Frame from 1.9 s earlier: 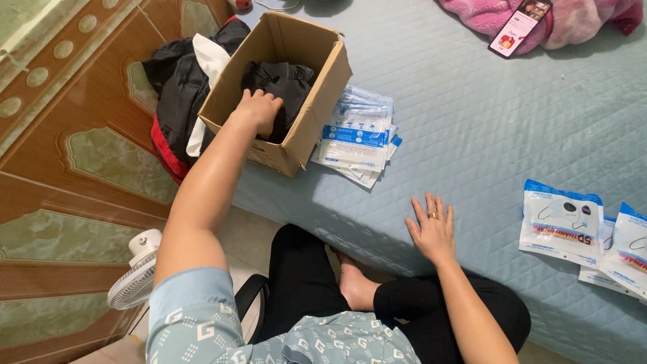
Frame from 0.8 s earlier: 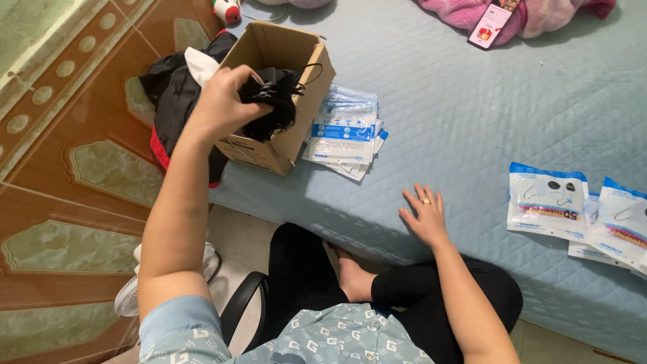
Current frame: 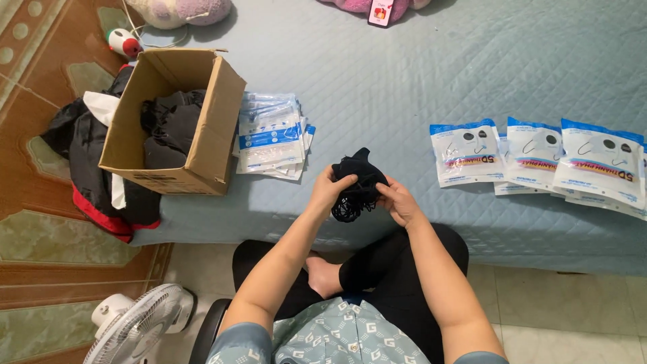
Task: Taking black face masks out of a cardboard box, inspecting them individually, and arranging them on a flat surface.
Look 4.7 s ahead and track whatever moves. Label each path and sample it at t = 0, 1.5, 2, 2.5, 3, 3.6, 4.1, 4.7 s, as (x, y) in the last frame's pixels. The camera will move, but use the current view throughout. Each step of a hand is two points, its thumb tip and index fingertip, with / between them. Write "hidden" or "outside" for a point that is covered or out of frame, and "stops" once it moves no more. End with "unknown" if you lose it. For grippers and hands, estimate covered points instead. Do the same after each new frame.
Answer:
stack of black face masks: (357, 185) (394, 168) (381, 188) (372, 181) (388, 178) (393, 170) (384, 176) (379, 178)
left hand: (357, 176)/(349, 173) (359, 192)/(353, 187) (371, 181)/(368, 160) (358, 181)/(359, 171) (373, 189)/(385, 184) (336, 198)/(337, 173) (339, 177)/(341, 168) (355, 185)/(347, 169)
right hand: (377, 184)/(372, 175) (426, 157)/(420, 156) (396, 169)/(394, 159) (376, 187)/(390, 158) (426, 162)/(379, 168) (419, 159)/(392, 156) (400, 167)/(382, 166) (391, 173)/(381, 169)

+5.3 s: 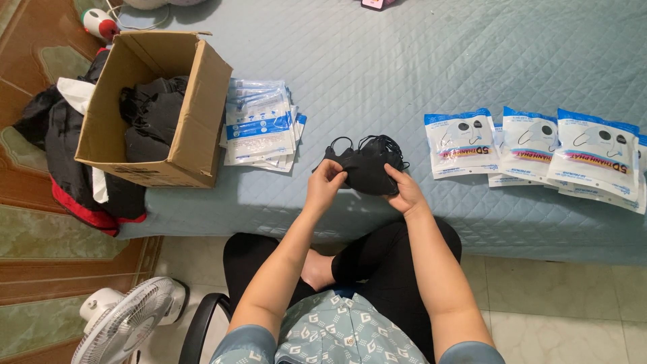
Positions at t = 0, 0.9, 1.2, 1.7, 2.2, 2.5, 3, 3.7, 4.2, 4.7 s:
stack of black face masks: (378, 167) (393, 156) (391, 156) (389, 158) (390, 159) (389, 158) (388, 160) (382, 162) (378, 163) (374, 164)
black face mask: (366, 170) (334, 169) stops
left hand: (345, 175)/(341, 171) (318, 171)/(319, 164) (320, 171)/(316, 160) (347, 192)/(341, 167) (344, 190)/(343, 170) (345, 190)/(343, 170) (345, 190)/(343, 170) (345, 190)/(342, 170) (342, 186)/(340, 167) (354, 171)/(341, 150)
right hand: (386, 164)/(379, 158) (408, 156)/(397, 153) (405, 157)/(395, 154) (401, 160)/(392, 154) (402, 161)/(393, 156) (402, 160)/(393, 155) (403, 160)/(393, 155) (397, 162)/(385, 159) (393, 164)/(384, 158) (388, 167)/(382, 160)

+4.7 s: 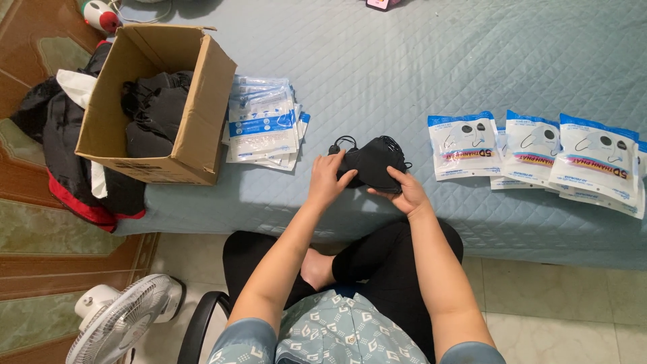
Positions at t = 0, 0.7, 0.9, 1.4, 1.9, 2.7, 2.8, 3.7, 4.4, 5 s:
stack of black face masks: (375, 164) (376, 163) (376, 164) (375, 164) (376, 165) (382, 164) (383, 163) (394, 157) (374, 164) (368, 170)
black face mask: hidden hidden hidden hidden (368, 167) (365, 168) (363, 166) (344, 169) stops
left hand: (355, 171)/(342, 149) (353, 168)/(343, 150) (353, 168)/(344, 151) (353, 175)/(345, 158) (353, 178)/(345, 172) (344, 169)/(347, 157) (341, 167)/(344, 155) (325, 169)/(325, 160) (347, 189)/(343, 165) (347, 189)/(341, 166)
right hand: (389, 168)/(383, 161) (387, 169)/(382, 160) (387, 169)/(382, 159) (386, 170)/(381, 160) (382, 170)/(378, 160) (387, 168)/(383, 161) (388, 169)/(384, 161) (403, 161)/(399, 155) (386, 171)/(381, 161) (379, 176)/(374, 168)

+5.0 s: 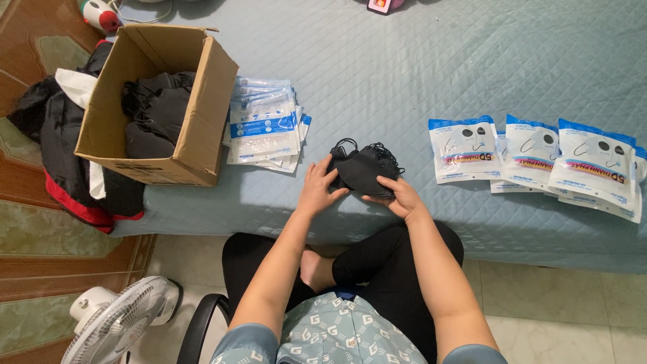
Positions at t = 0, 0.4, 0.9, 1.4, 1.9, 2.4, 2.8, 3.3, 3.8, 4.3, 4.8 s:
stack of black face masks: (368, 172) (371, 170) (370, 169) (370, 169) (373, 171) (392, 160) (392, 159) (387, 161) (385, 162) (387, 161) (394, 153)
black face mask: hidden hidden hidden hidden (364, 171) (344, 147) (340, 165) (343, 170) stops
left hand: (347, 190)/(341, 167) (349, 191)/(342, 167) (350, 191)/(341, 168) (341, 171)/(336, 156) (343, 171)/(339, 166) (319, 150)/(318, 144) (317, 167)/(315, 162) (317, 167)/(314, 161) (315, 162)/(318, 156) (314, 164)/(318, 158) (316, 167)/(321, 161)
right hand: (379, 178)/(374, 170) (385, 175)/(379, 167) (384, 175)/(377, 169) (382, 176)/(376, 167) (377, 179)/(373, 170) (394, 168)/(391, 162) (400, 165)/(398, 157) (400, 166)/(392, 162) (396, 167)/(389, 163) (396, 165)/(391, 160) (397, 159)/(398, 153)

